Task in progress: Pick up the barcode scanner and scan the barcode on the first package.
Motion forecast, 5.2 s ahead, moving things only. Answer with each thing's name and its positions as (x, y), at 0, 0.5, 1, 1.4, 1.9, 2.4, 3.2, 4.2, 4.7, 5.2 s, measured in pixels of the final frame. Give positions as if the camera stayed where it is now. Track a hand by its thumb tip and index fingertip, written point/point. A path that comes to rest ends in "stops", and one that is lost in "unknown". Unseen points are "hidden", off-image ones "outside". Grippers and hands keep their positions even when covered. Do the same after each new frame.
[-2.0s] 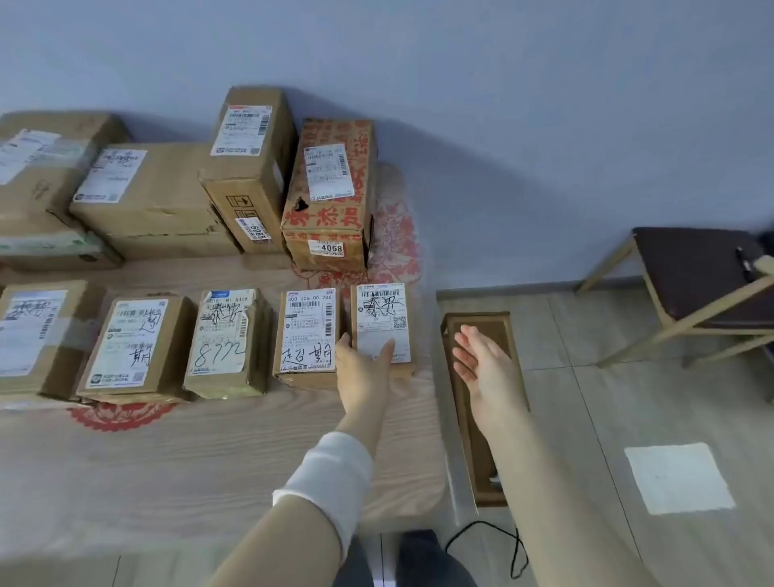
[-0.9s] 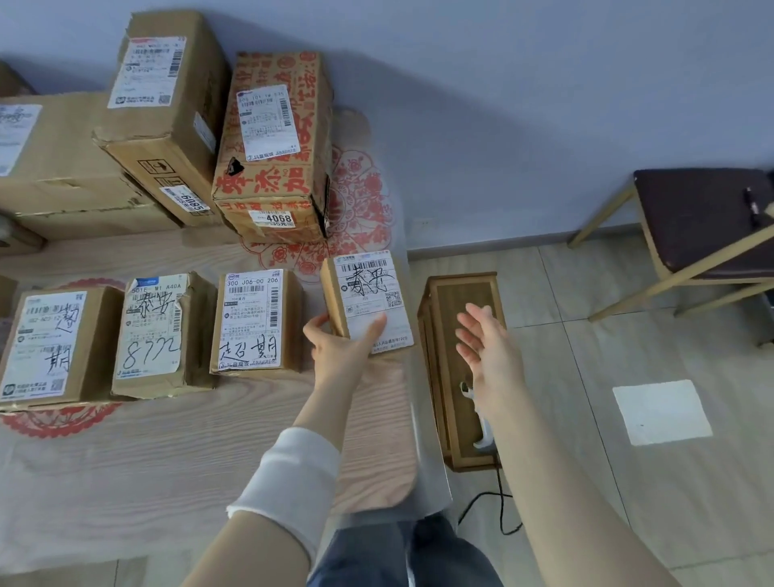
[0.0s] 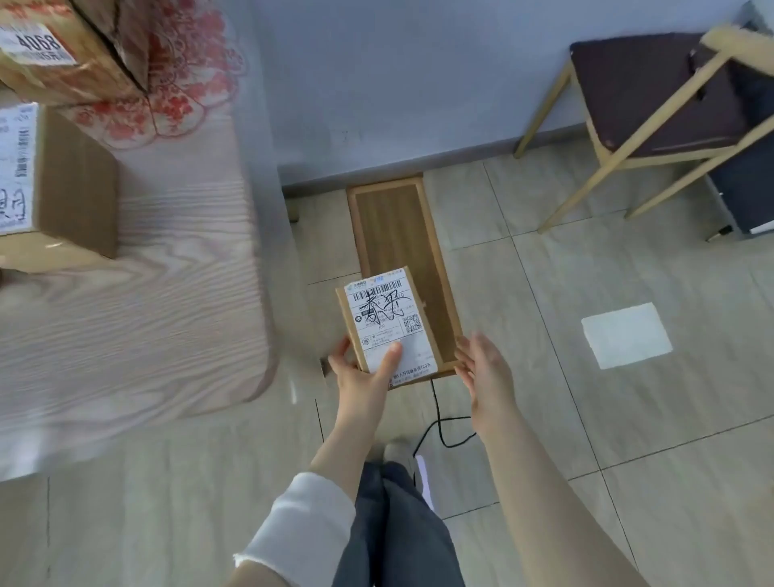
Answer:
small cardboard box with scribbled white label: (388, 328) (354, 332) (367, 333) (406, 361) (352, 337) outside hidden hidden hidden hidden
grey and white corded barcode scanner: (403, 324) (411, 319) (419, 330) (499, 348) (601, 439) hidden hidden hidden hidden hidden
left hand: (398, 345)/(352, 335) (363, 341)/(326, 337) (371, 344)/(336, 336) (415, 379)/(365, 358) (354, 385)/(284, 331) outside unknown
right hand: (470, 329)/(461, 332) (410, 330)/(429, 327) (414, 335)/(433, 333) (474, 358)/(497, 353) (530, 412)/(550, 399) unknown

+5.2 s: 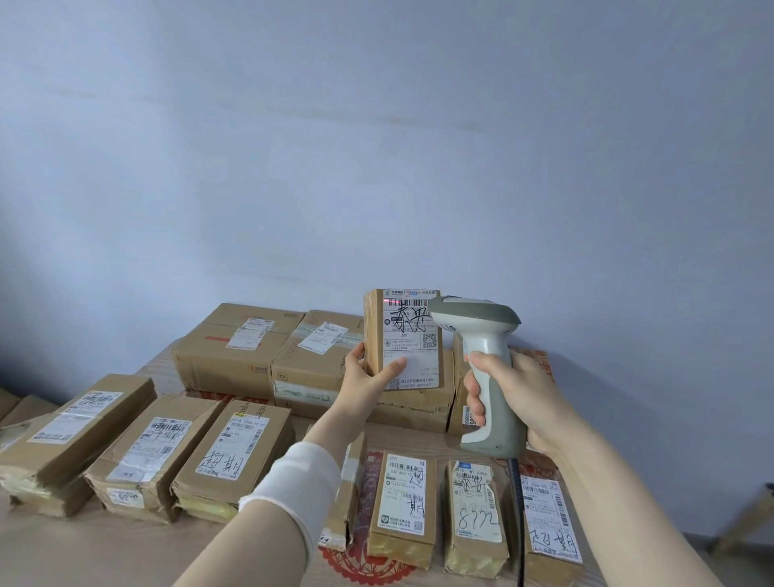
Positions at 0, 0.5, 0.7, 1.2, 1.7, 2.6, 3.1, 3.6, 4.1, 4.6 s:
small cardboard box with scribbled white label: (404, 339) (370, 347) (305, 367) outside outside outside outside outside outside outside
grey and white corded barcode scanner: (486, 366) (463, 372) (401, 388) outside outside outside outside outside outside outside
left hand: (404, 361)/(366, 343) (377, 367)/(339, 357) (307, 390)/(287, 387) outside outside outside unknown
right hand: (465, 357)/(471, 384) (444, 351)/(444, 378) (384, 369)/(376, 395) outside outside outside outside outside outside outside

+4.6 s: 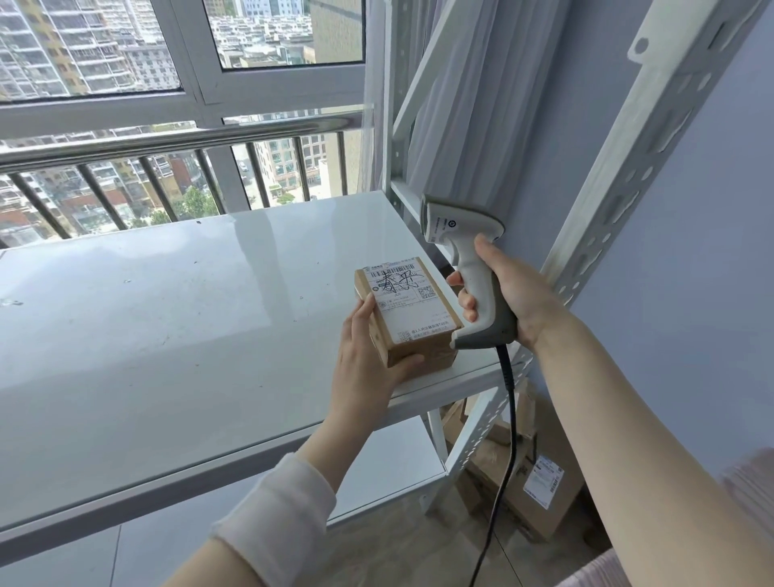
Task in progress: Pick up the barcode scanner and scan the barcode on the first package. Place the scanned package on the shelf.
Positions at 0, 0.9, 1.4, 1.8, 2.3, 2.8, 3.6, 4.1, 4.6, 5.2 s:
small cardboard box with scribbled white label: (409, 312) (397, 273) stops
grey and white corded barcode scanner: (473, 266) (471, 273) (468, 296) (518, 468) hidden hidden hidden hidden hidden hidden
left hand: (421, 356)/(372, 294) (407, 303)/(364, 253) (396, 319)/(336, 286) (441, 441)/(420, 405) outside unknown
right hand: (469, 235)/(449, 269) (470, 243)/(453, 268) (467, 263)/(453, 290) (519, 421)/(499, 439) unknown

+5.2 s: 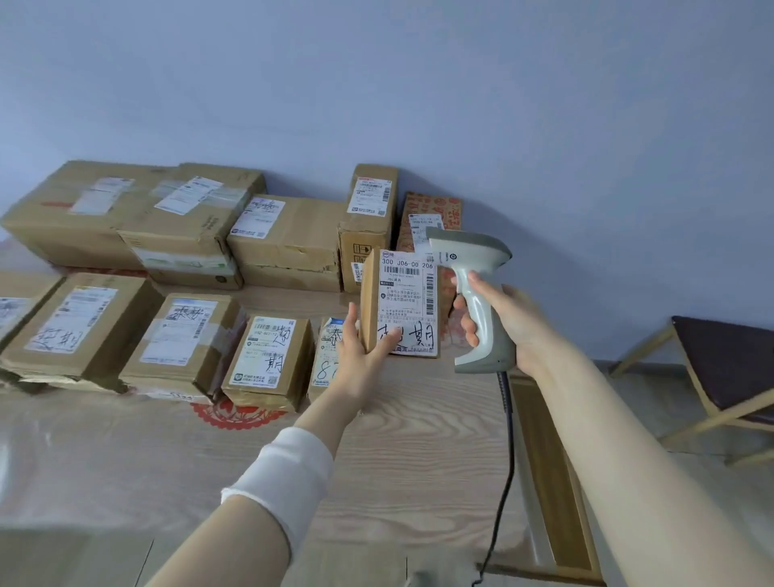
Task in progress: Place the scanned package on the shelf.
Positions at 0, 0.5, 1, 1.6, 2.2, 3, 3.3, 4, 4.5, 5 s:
grey and white corded barcode scanner: (479, 295) (332, 176) (282, 150) (340, 186) (355, 190) outside outside outside outside outside
small cardboard box with handwriting at label bottom: (402, 303) (170, 145) (87, 111) (161, 147) (189, 155) outside hidden outside outside outside
left hand: (406, 325)/(354, 302) (244, 190)/(215, 162) (192, 171)/(169, 124) (231, 194)/(202, 148) (241, 201)/(205, 157) outside outside outside outside outside
right hand: (460, 272)/(453, 293) (292, 153)/(301, 163) (234, 114)/(249, 176) (300, 154)/(302, 186) (316, 155)/(318, 200) outside outside outside outside outside

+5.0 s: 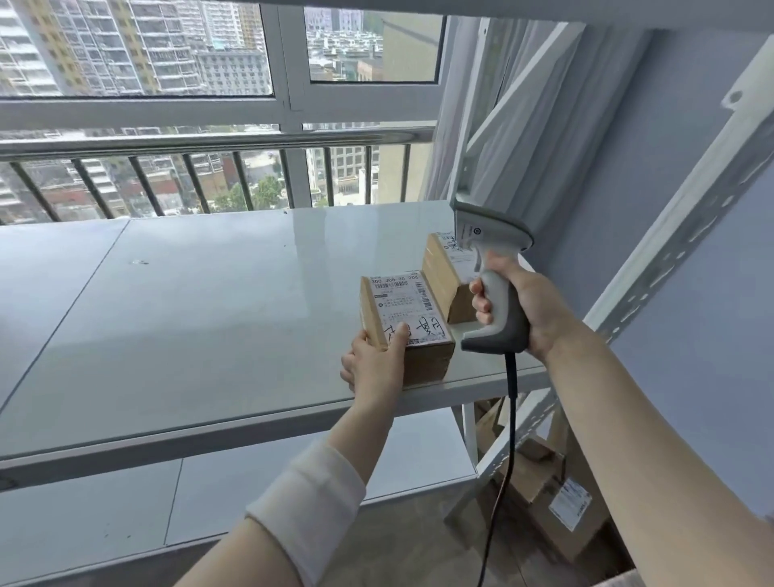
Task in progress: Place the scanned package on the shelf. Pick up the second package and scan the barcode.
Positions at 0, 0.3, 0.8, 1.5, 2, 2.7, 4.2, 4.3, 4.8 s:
grey and white corded barcode scanner: (495, 272) (489, 269) (490, 268) (496, 279) (571, 433) hidden hidden hidden hidden
small cardboard box with handwriting at label bottom: (406, 322) (409, 319) (392, 280) (391, 274) (387, 306) hidden hidden hidden hidden
left hand: (398, 323)/(358, 329) (434, 361)/(374, 298) (406, 313)/(364, 269) (403, 307)/(350, 256) (439, 385)/(414, 352) unknown
right hand: (476, 253)/(475, 275) (473, 251)/(469, 278) (475, 249)/(475, 268) (483, 261)/(479, 281) (552, 400)/(543, 442) unknown

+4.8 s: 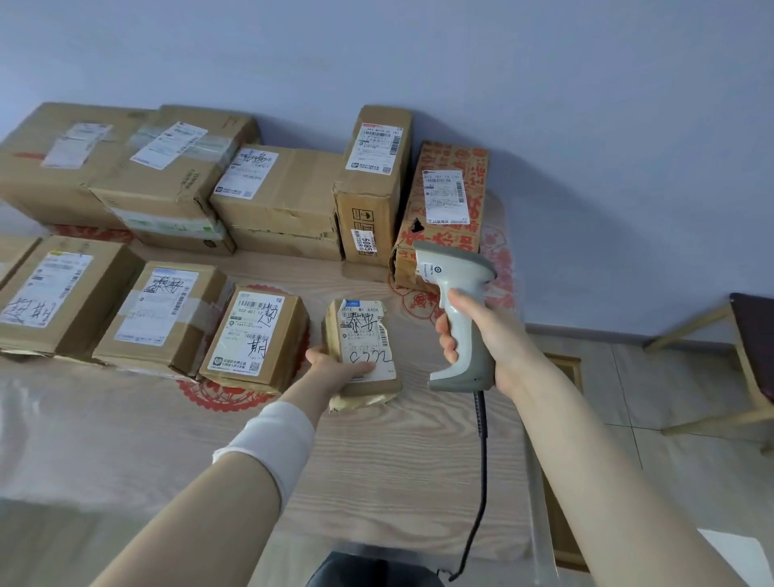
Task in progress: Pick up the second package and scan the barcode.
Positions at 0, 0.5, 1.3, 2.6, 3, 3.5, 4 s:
grey and white corded barcode scanner: (461, 312) (481, 252) (514, 159) (503, 125) (493, 131) (226, 186) outside
small taped box marked 8772: (362, 350) (351, 284) (311, 135) (267, 54) (248, 50) outside hidden
left hand: (371, 366)/(320, 352) (380, 270)/(343, 265) (385, 176)/(338, 147) (374, 141)/(324, 98) (363, 138)/(317, 97) (152, 198)/(129, 186) outside
right hand: (442, 292)/(437, 314) (455, 217)/(446, 240) (468, 114)/(464, 146) (449, 82)/(450, 128) (441, 90)/(442, 136) (178, 134)/(192, 205) outside

